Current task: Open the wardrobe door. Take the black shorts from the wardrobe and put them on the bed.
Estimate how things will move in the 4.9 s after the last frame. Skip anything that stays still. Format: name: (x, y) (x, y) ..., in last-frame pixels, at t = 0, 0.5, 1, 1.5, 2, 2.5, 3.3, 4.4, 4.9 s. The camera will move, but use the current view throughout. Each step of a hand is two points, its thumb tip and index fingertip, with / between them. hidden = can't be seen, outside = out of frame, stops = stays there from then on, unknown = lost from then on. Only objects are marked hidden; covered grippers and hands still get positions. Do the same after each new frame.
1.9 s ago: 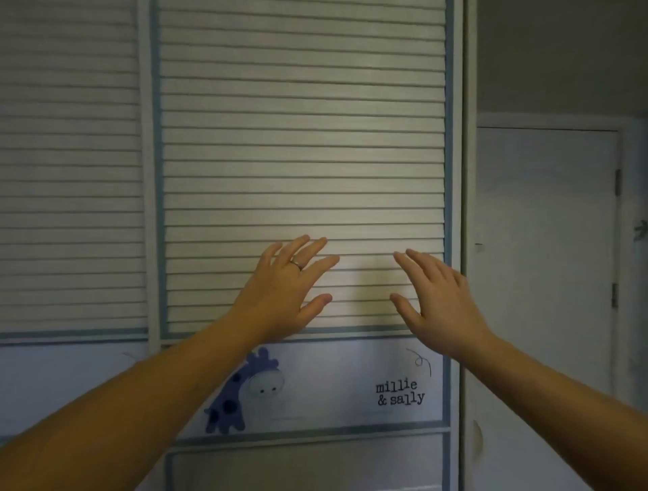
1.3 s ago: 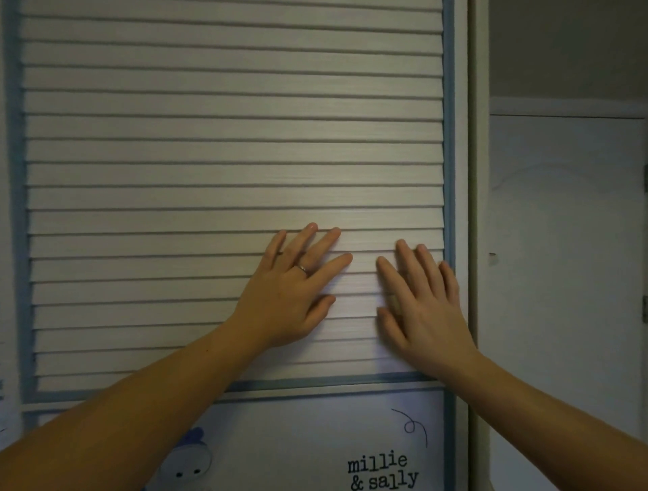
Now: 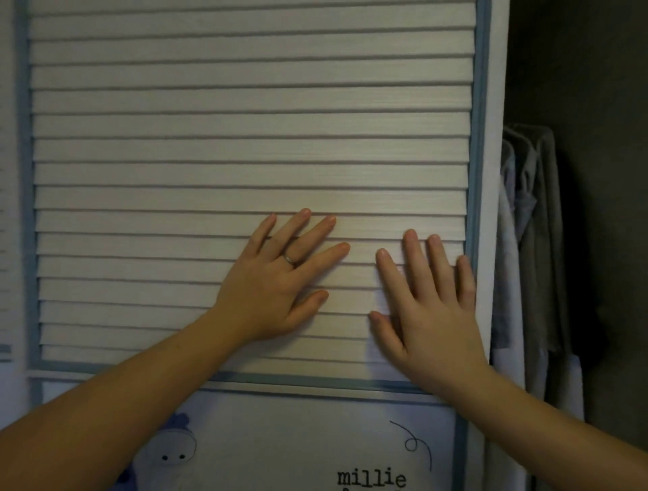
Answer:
white louvered sliding wardrobe door: (248, 228) (177, 226) (104, 231) (34, 235) (15, 241) (167, 50) stops
black shorts on a wire hanger: hidden (373, 280) (373, 280) (373, 280) (373, 280) (373, 280) (373, 280) (380, 245) (387, 237)
left hand: (323, 283)/(337, 237) (234, 278)/(242, 237) (156, 281)/(148, 237) (83, 292)/(49, 257) (61, 296)/(24, 265) (192, 241)/(172, 193) (395, 184)/(385, 165) (383, 182)/(386, 188) (374, 165)/(369, 150)
right hand: (377, 308)/(389, 251) (296, 319)/(295, 260) (224, 320)/(206, 281) (130, 315)/(112, 270) (105, 319)/(84, 274) (239, 280)/(217, 225) (411, 152)/(412, 125) (397, 131)/(391, 136) (399, 116)/(400, 120)

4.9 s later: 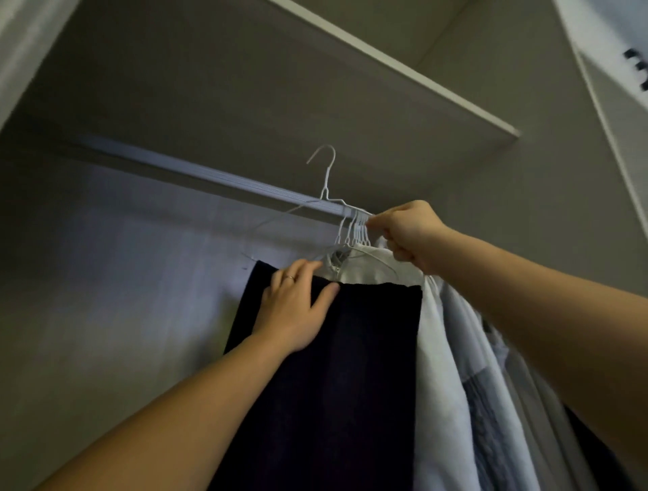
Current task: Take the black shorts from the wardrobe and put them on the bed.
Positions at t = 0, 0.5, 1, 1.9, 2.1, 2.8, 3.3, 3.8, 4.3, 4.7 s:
black shorts on a wire hanger: (334, 385) outside hidden hidden hidden hidden hidden hidden hidden hidden
left hand: (333, 281)/(319, 260) (492, 243)/(464, 230) unknown
right hand: (370, 228)/(374, 234) outside unknown

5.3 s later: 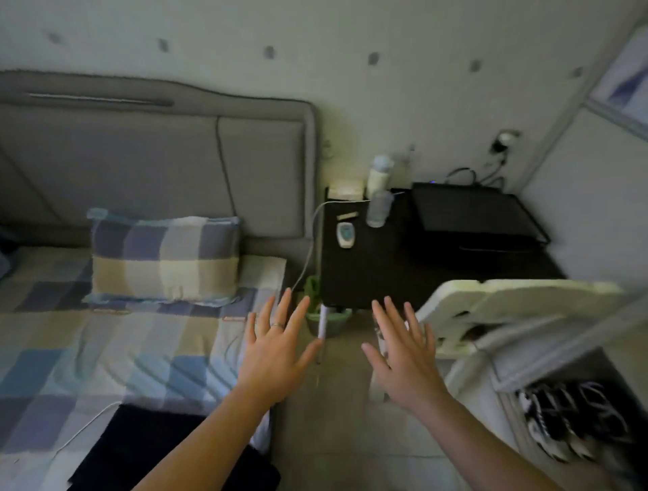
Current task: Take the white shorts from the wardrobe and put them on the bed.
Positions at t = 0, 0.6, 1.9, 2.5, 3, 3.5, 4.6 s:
left hand: (321, 337)/(305, 293) outside unknown
right hand: (365, 340)/(375, 299) outside unknown

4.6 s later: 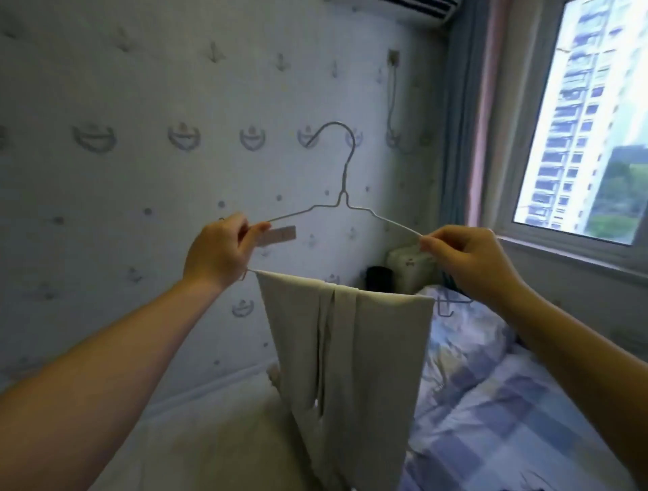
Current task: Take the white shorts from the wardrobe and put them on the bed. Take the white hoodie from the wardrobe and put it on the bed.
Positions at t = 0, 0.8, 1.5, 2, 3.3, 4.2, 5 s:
white shorts on a wire hanger: (344, 380) outside outside outside (537, 462) hidden hidden
left hand: (264, 223)/(242, 242) (453, 350)/(427, 352) (525, 419)/(503, 417) (555, 459)/(540, 456) (571, 451)/(588, 438) unknown
right hand: (421, 238)/(417, 248) (590, 454)/(581, 465) outside outside outside unknown

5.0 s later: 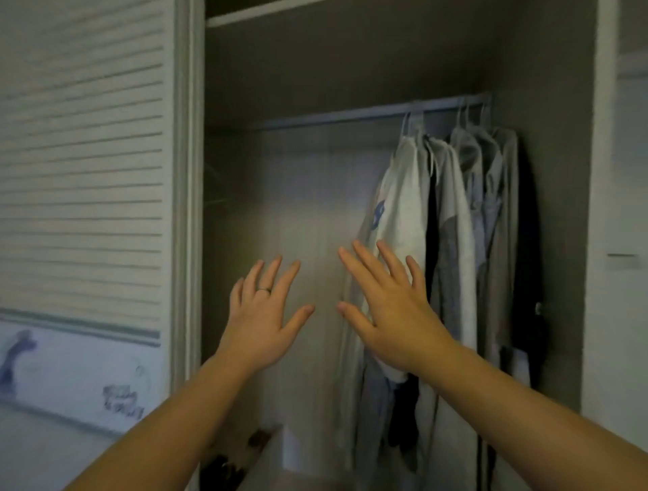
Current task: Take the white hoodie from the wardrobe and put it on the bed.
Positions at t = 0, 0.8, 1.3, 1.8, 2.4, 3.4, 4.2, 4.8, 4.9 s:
white hoodie with blue letters: (397, 238) (397, 238) (395, 232) (396, 232) (402, 213) hidden hidden hidden hidden
left hand: (309, 303)/(295, 260) (370, 187)/(368, 169) (374, 179)/(383, 171) (378, 184)/(380, 172) (360, 146)/(360, 131) unknown
right hand: (342, 302)/(344, 243) (382, 157)/(397, 139) (387, 144)/(394, 145) (388, 135)/(397, 138) (419, 92)/(425, 109) unknown

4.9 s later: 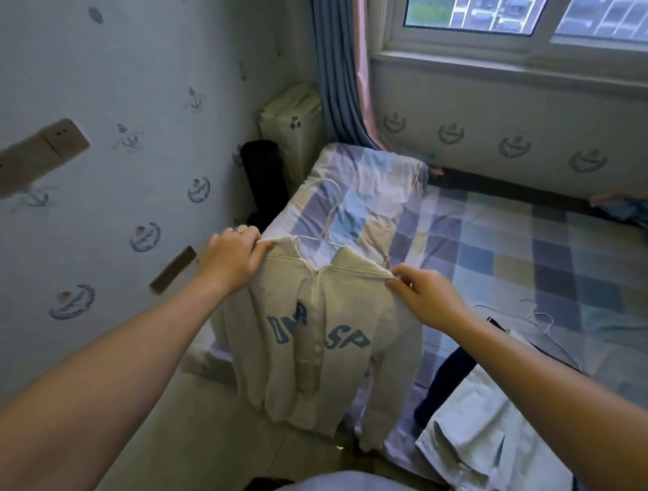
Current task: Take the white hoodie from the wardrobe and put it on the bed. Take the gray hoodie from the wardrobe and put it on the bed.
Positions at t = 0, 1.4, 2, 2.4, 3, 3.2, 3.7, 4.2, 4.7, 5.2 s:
white hoodie with blue letters: (316, 342) (333, 305) (333, 305) (333, 305) hidden hidden hidden hidden hidden hidden
left hand: (268, 238)/(253, 247) (329, 248)/(327, 236) (378, 253)/(387, 238) (534, 413)/(553, 372) unknown
right hand: (388, 277)/(386, 278) (362, 265)/(378, 256) (409, 282)/(439, 271) (575, 489)/outside unknown

